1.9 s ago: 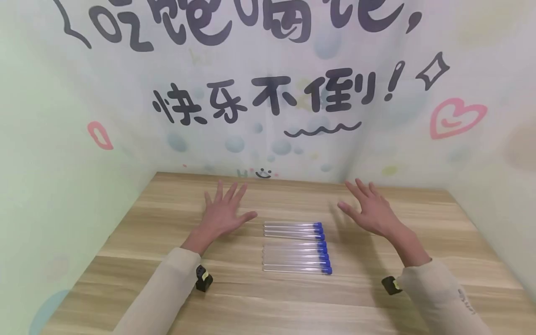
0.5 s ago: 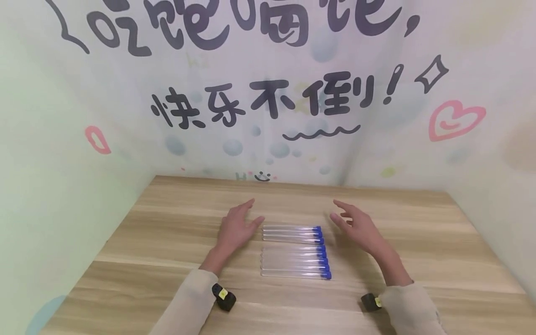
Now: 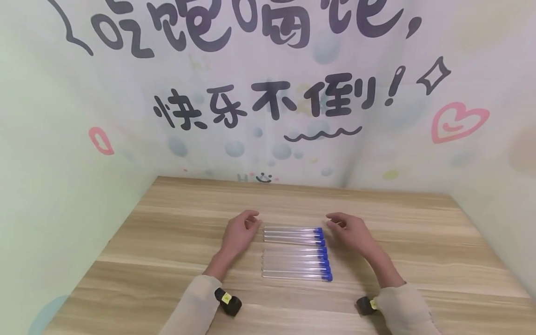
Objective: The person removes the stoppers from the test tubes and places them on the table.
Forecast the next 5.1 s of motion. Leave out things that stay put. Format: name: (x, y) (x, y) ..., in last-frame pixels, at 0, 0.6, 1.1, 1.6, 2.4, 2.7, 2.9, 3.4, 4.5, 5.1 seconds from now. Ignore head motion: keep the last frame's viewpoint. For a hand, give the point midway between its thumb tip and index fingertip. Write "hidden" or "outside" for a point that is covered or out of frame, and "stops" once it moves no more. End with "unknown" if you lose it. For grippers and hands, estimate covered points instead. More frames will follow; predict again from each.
clear test tube: (290, 229) (290, 229) (290, 228) (294, 225) (292, 215) stops
blue stopper: (318, 230) (318, 230) (319, 231) (322, 223) (319, 214) stops
left hand: (259, 217) (264, 227) (265, 227) (267, 224) (267, 214) stops
right hand: (327, 219) (321, 229) (322, 229) (324, 221) (319, 213) stops

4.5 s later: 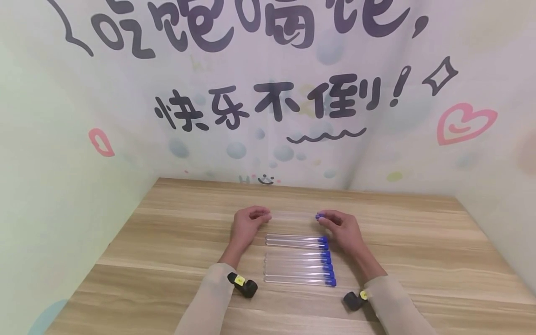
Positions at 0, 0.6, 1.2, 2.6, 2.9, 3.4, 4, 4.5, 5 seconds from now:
blue stopper: (319, 216) (320, 216) (325, 214) (330, 218) stops
right hand: (318, 217) (319, 217) (324, 214) (329, 218) stops

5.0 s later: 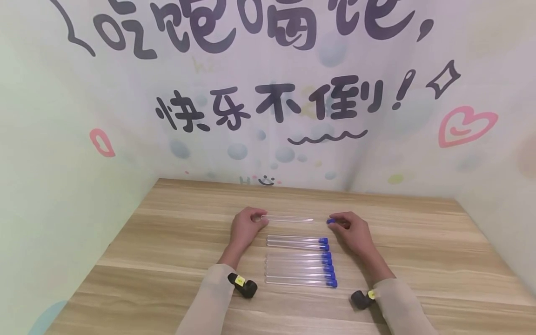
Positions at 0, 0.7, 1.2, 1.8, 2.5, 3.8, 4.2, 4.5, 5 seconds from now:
left hand: (266, 216) (265, 215) (265, 215) (268, 220) (269, 229) (271, 233) stops
right hand: (329, 220) (331, 218) (337, 214) (340, 216) (332, 225) (325, 235) stops

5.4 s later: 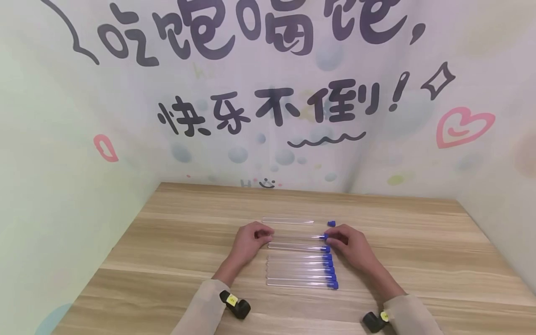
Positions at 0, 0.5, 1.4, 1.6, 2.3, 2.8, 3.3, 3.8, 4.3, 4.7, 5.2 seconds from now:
blue stopper: (324, 237) (325, 232) (327, 231) (328, 230) (326, 233) (325, 234) (325, 236) (326, 236) (327, 236) (327, 236) (334, 230)

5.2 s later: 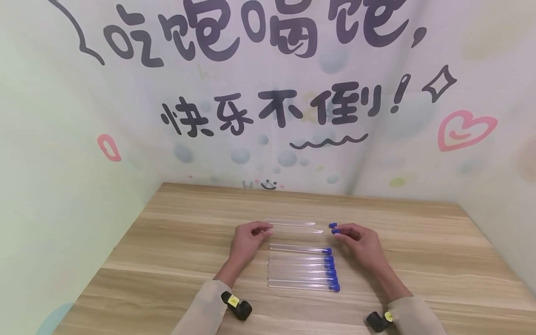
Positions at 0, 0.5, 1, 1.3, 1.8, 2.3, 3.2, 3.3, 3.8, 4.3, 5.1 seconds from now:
left hand: (271, 229) (270, 229) (270, 229) (271, 230) (270, 229) (270, 229) (270, 228) (271, 228) (272, 228) (273, 228) (272, 242)
right hand: (334, 232) (336, 230) (337, 229) (335, 232) (334, 233) (334, 232) (334, 231) (334, 230) (335, 228) (334, 228) (331, 245)

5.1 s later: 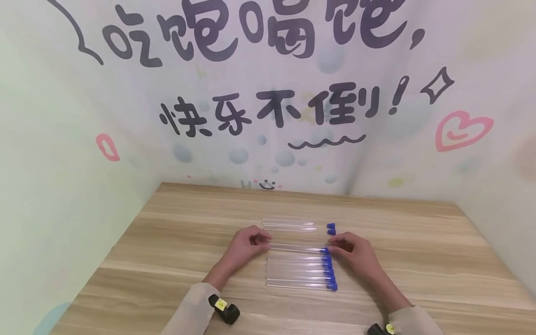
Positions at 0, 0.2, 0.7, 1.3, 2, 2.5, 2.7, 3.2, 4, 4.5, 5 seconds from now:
blue stopper: (325, 251) (324, 248) (324, 247) (325, 244) (328, 240) stops

